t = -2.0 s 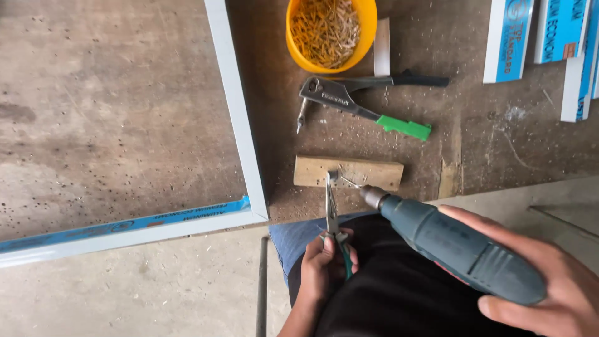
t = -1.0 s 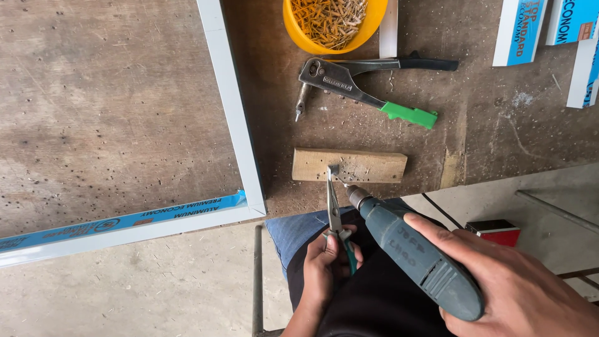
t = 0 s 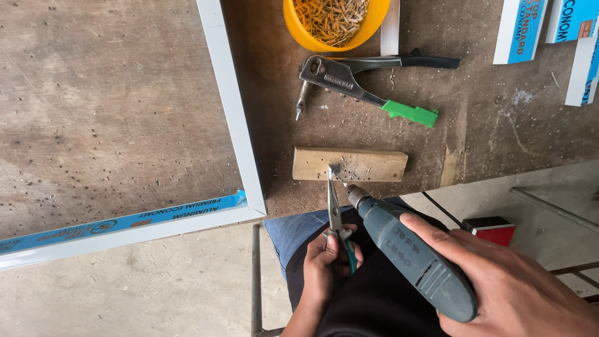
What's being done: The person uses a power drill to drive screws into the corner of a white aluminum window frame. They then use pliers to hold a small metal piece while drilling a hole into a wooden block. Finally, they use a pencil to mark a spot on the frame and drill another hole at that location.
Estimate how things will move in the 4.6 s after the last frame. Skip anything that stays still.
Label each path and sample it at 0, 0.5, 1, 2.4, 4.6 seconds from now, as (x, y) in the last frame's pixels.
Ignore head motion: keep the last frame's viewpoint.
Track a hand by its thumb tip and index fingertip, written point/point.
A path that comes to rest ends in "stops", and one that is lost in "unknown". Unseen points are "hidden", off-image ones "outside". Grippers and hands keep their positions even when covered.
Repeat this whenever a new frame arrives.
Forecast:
dark teal power drill: (412, 253) (413, 256) (413, 255) (412, 243) (531, 208)
right hand: (447, 303)/(405, 209) (445, 314)/(404, 213) (448, 313)/(404, 212) (442, 289)/(384, 190) (539, 249)/(545, 149)

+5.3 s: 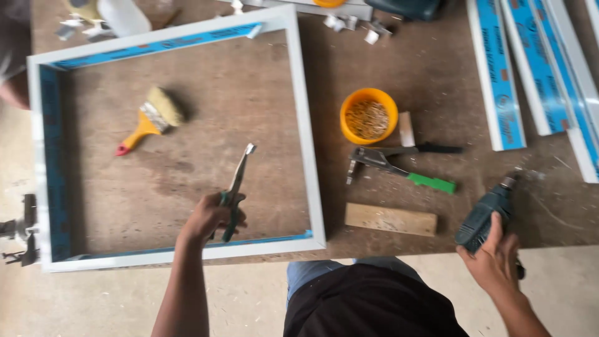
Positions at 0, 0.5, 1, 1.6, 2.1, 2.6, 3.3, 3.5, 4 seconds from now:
dark teal power drill: (487, 215) (471, 189) (462, 211) stops
teal-handled needle-nose pliers: (234, 192) (208, 162) (208, 182) (189, 168) stops
small aluminum angle bracket: (251, 149) (206, 116) (204, 122) (276, 190) (348, 258) (317, 268) (311, 240) stops
short yellow pencil: (171, 19) (171, 19) (171, 19) (171, 19) hidden hidden (261, 250) (284, 258) (331, 274)
left hand: (232, 217)/(244, 199) (189, 173)/(201, 181) (189, 193)/(198, 190) (160, 81)/(173, 75) (199, 26)/(186, 17) unknown
right hand: (460, 251)/(498, 214) (451, 214)/(485, 181) (201, 117)/(213, 120) (237, 135)/(237, 135) (336, 251)/(343, 249) (315, 243)/(321, 236) (278, 281)/(285, 262) (278, 277)/(272, 269) (315, 267)/(322, 263)

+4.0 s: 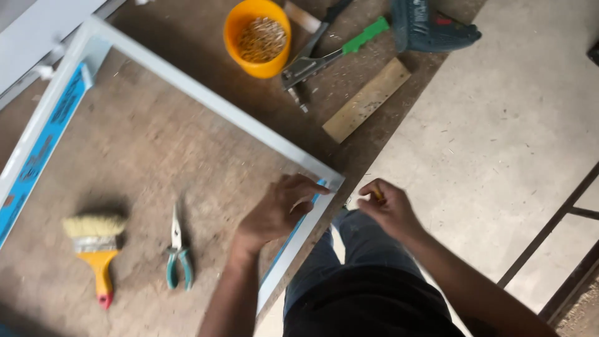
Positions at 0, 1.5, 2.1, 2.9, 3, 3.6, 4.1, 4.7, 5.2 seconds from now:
small aluminum angle bracket: (333, 189) (333, 189) (343, 182) (344, 190) (344, 190) (344, 196) (342, 199) stops
short yellow pencil: (376, 195) hidden (321, 206) (318, 217) (319, 218) (315, 222) (338, 222) (343, 212) (345, 214)
left hand: (313, 201)/(331, 191) (347, 207)/(363, 192) (321, 200)/(325, 200) (321, 203)/(323, 202) (321, 203)/(323, 202) (322, 198)/(323, 200) (339, 199)/(338, 192) (344, 193)/(338, 181) (344, 192)/(337, 182)
right hand: (360, 204)/(361, 195) (373, 235)/(345, 195) (352, 186)/(328, 171) (343, 183)/(332, 177) (343, 182)/(333, 177) (343, 181)/(335, 175) (344, 179)/(335, 172) stops

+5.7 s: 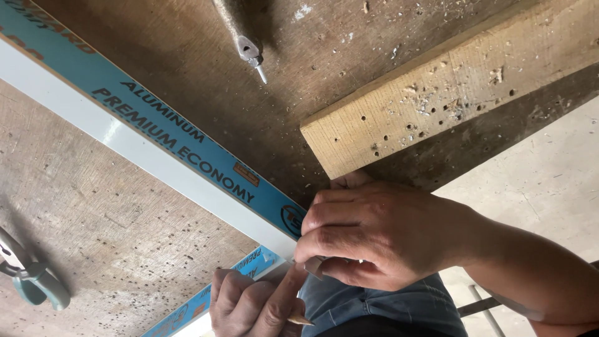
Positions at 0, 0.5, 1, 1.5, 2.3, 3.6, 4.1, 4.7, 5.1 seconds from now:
short yellow pencil: (299, 320) (298, 320) (298, 320) (297, 321) (296, 320) hidden outside outside outside
left hand: (300, 301)/(299, 264) (300, 300)/(298, 264) (299, 300)/(298, 264) (299, 300)/(299, 265) (299, 292)/(296, 263) (279, 310)/(295, 268) (278, 289)/(297, 268) (285, 275)/(300, 268) (285, 288)/(304, 270)
right hand: (311, 268)/(300, 258) (311, 267)/(301, 259) (313, 267)/(302, 260) (314, 266)/(300, 260) (325, 267)/(294, 250) outside/(286, 317) outside outside outside

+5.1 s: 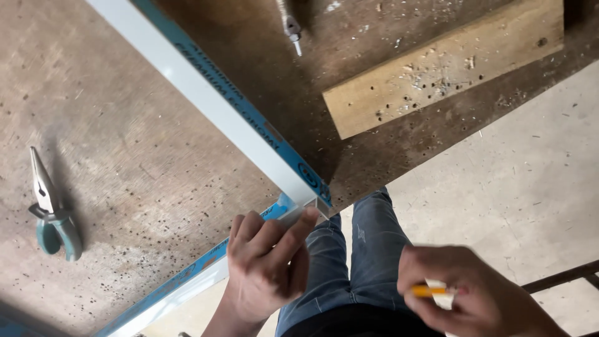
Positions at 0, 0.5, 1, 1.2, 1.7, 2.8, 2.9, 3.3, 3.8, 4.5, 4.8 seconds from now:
short yellow pencil: (434, 291) (437, 246) (381, 241) (374, 248) (364, 247) (339, 248) (338, 248) (364, 255) (367, 249) (372, 241) (375, 236)
right hand: (406, 305)/(417, 310) (400, 254)/(385, 245) (349, 237)/(364, 226) (349, 247)/(363, 237) (351, 242)/(361, 234) (330, 248)/(332, 239) (330, 248)/(332, 240) (355, 251)/(358, 246) (340, 218)/(327, 187) (346, 228)/(330, 200) (358, 232)/(346, 230)

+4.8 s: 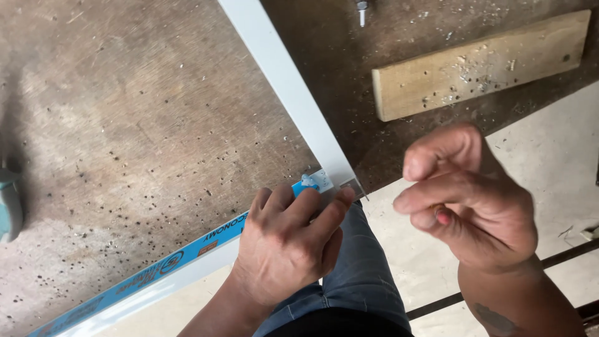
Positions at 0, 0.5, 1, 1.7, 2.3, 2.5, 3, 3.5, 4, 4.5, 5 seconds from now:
short yellow pencil: (440, 213) (439, 201) (400, 204) (388, 201) (385, 204) (415, 203) (391, 201) (386, 199) (448, 194) (478, 176) (475, 179)
left hand: (342, 210)/(347, 195) (340, 209)/(347, 195) (344, 207)/(342, 203) (333, 204)/(335, 206) (336, 204)/(333, 209) (340, 201)/(330, 212) (341, 203)/(338, 206) (339, 204)/(341, 202) (339, 204)/(341, 200) (338, 200)/(356, 193) (331, 202)/(348, 195)
right hand: (416, 210)/(408, 206) (404, 216)/(414, 189) (375, 206)/(390, 195) (366, 201)/(379, 192) (370, 204)/(378, 196) (390, 210)/(404, 199) (370, 200)/(381, 195) (368, 196)/(375, 192) (427, 192)/(451, 186) (455, 176)/(467, 166) (452, 181)/(464, 168)

